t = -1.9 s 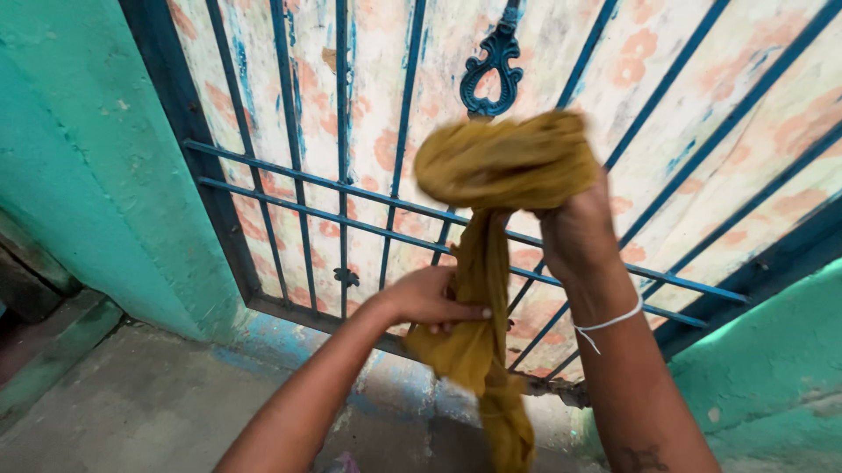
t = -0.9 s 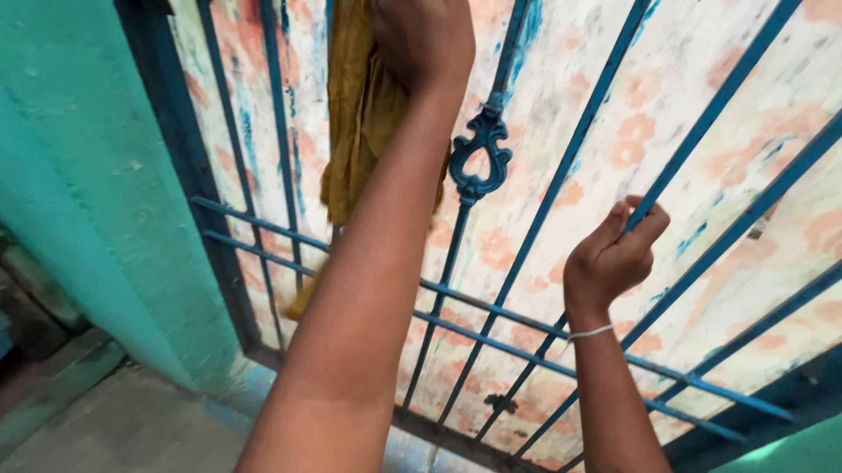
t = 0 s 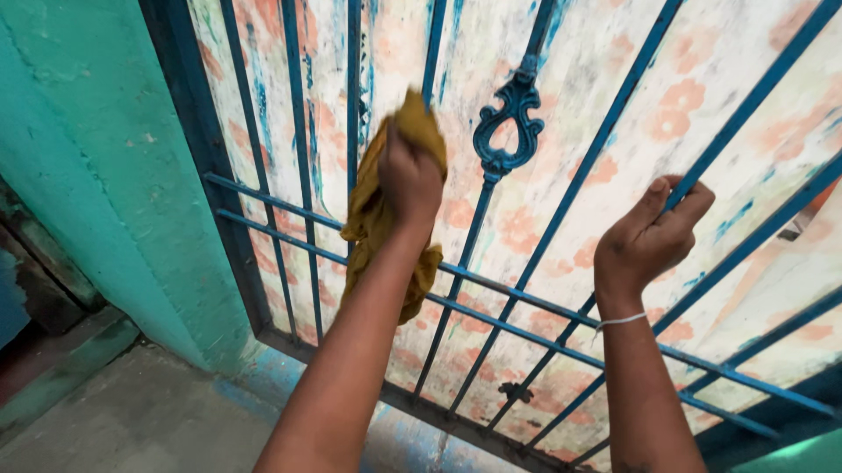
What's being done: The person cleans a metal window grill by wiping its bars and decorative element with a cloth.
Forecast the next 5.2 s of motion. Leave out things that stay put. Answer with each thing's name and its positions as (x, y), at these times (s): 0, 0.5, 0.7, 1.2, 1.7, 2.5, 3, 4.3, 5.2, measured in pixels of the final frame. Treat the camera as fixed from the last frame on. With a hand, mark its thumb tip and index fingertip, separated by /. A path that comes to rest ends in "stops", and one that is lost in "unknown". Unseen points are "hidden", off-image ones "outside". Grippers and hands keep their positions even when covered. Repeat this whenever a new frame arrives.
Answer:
mustard yellow cloth: (379, 210) (380, 213) (367, 190) (343, 150) (344, 193) (324, 201) (266, 128) (206, 137) (241, 207)
left hand: (415, 131)/(405, 115) (362, 143)/(333, 116) unknown
right hand: (668, 179)/(664, 186) (673, 185)/(670, 186) (668, 189)/(670, 185) (672, 183)/(668, 187) (667, 189)/(665, 188) (668, 188)/(668, 186) (667, 186)/(667, 188) (658, 185)/(656, 184) (674, 187)/(655, 220)

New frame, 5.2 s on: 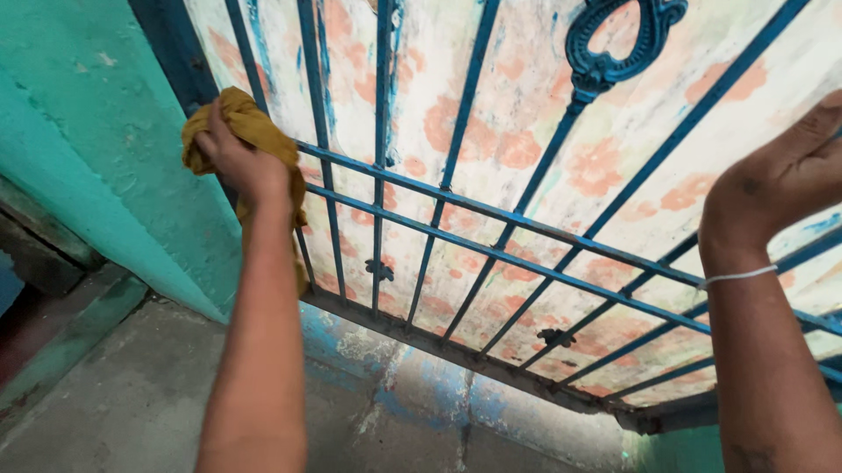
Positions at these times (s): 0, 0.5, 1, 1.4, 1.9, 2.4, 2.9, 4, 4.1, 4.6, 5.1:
mustard yellow cloth: (250, 151) (395, 232) (254, 194) (327, 219) (246, 209) (325, 237) (311, 235) (425, 279) (415, 272) (362, 251) (373, 224)
left hand: (254, 117)/(216, 95) (446, 218)/(419, 172) (222, 146)/(210, 114) (368, 180)/(373, 151) (224, 171)/(197, 122) (379, 240)/(372, 198) (287, 198)/(283, 179) (435, 261)/(450, 228) (417, 254)/(440, 224) (360, 205)/(364, 187) (439, 191)/(436, 169)
right hand: (827, 111)/(781, 154) (826, 113)/outside (815, 110)/outside (817, 110)/(781, 140) (800, 117)/(764, 142) (803, 129)/(766, 133) (828, 127)/(783, 145) (820, 132)/outside (815, 136)/outside (755, 168)/(758, 164) (759, 168)/(762, 164)

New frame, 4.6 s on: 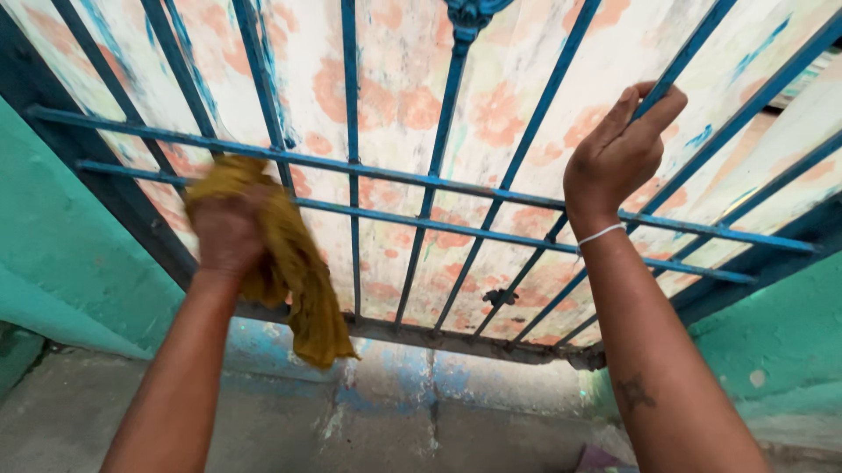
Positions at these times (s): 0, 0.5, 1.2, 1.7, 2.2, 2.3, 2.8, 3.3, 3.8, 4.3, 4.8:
mustard yellow cloth: (279, 250) (281, 218) (285, 222) (468, 247) (382, 246) (327, 228) (343, 230) (506, 304) (335, 323) (482, 347) (582, 226)
left hand: (266, 201)/(267, 180) (348, 172)/(340, 148) (278, 164)/(277, 140) (507, 228)/(521, 199) (353, 190)/(358, 167) (315, 179)/(313, 155) (368, 178)/(373, 157) (497, 275)/(515, 253) (321, 245)/(324, 220) (468, 317)/(468, 271) (411, 241)/(416, 161)
right hand: (635, 95)/(638, 92) (640, 96)/(642, 92) (640, 97)/(639, 93) (637, 91)/(638, 88) (635, 95)/(641, 90) (633, 96)/(640, 89) (631, 97)/(638, 91) (632, 91)/(636, 86) (609, 122)/(633, 107) (494, 330)/(504, 281) (499, 214)/(510, 153)

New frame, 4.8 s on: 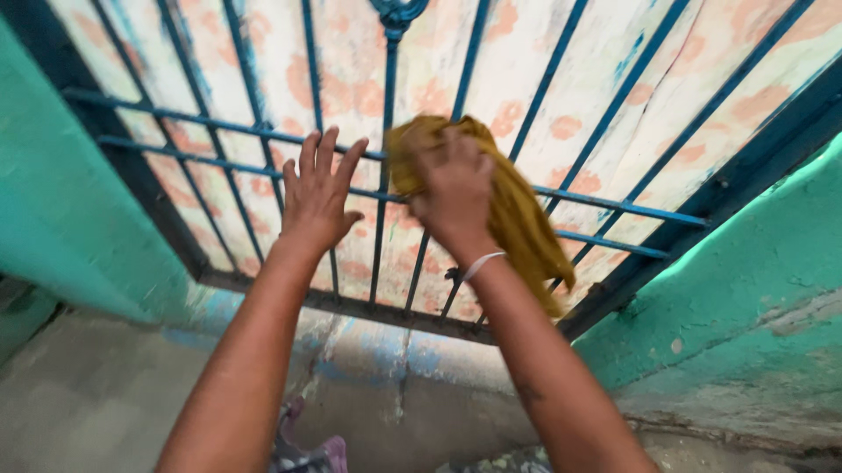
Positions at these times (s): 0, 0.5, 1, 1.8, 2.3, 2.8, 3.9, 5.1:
mustard yellow cloth: (489, 197) (462, 212) (629, 298) (579, 270) (604, 246) (461, 240) (593, 283) (484, 274)
left hand: (359, 215)/(360, 145) (364, 207)/(355, 153) (364, 210)/(349, 158) (368, 208)/(355, 157) stops
right hand: (425, 188)/(425, 135) (448, 178)/(431, 153) (654, 248)/(676, 223) (670, 248)/(676, 239) (629, 224)/(625, 214) (460, 215)/(465, 214) (611, 257)/(620, 250) (500, 259)/(509, 247)

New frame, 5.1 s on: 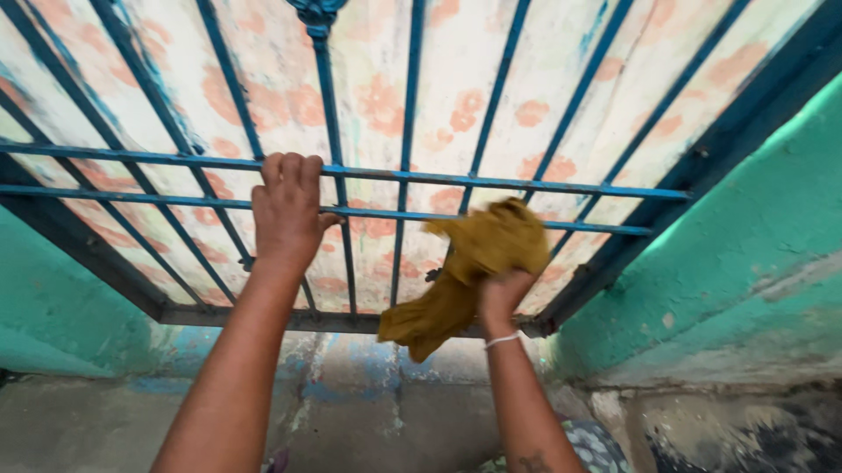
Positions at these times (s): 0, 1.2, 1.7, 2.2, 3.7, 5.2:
mustard yellow cloth: (474, 269) (214, 236) (29, 210) (126, 225) (358, 224) (6, 170)
left hand: (337, 218)/(317, 164) (97, 204)/(111, 188) (28, 173)/outside (133, 180)/(100, 188) (362, 213)/(332, 201) outside
right hand: (488, 252)/(496, 238) (583, 134)/(604, 100) (574, 141)/(621, 95) (582, 143)/(635, 95) (573, 146)/(621, 94) (560, 153)/(590, 102)

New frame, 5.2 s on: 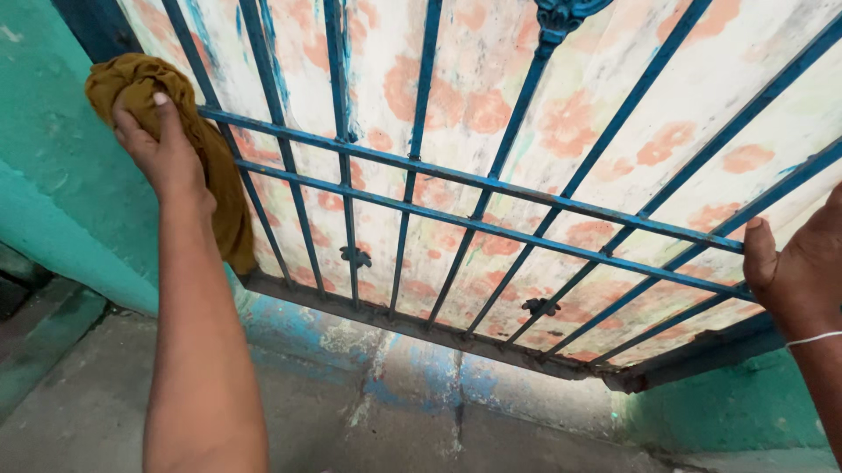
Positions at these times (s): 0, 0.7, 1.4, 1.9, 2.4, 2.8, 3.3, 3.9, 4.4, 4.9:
mustard yellow cloth: (178, 138) (385, 205) (231, 171) (237, 167) (490, 238) (609, 311) (642, 393) outside (564, 257) (492, 203)
left hand: (166, 95)/(124, 89) (411, 172)/(380, 160) (169, 104)/(126, 102) (214, 122)/(162, 113) (523, 227)/(508, 199) (612, 268)/(598, 235) (624, 323)/(600, 265) (430, 207)/(432, 156) (433, 185)/(426, 164) (421, 193)/(423, 164)
right hand: (749, 217)/(816, 169) (755, 224)/outside (762, 230)/outside (750, 222)/outside (764, 219)/outside (636, 339)/(691, 307) (705, 361)/(710, 327) outside (548, 247)/(600, 247) (459, 208)/(460, 170)

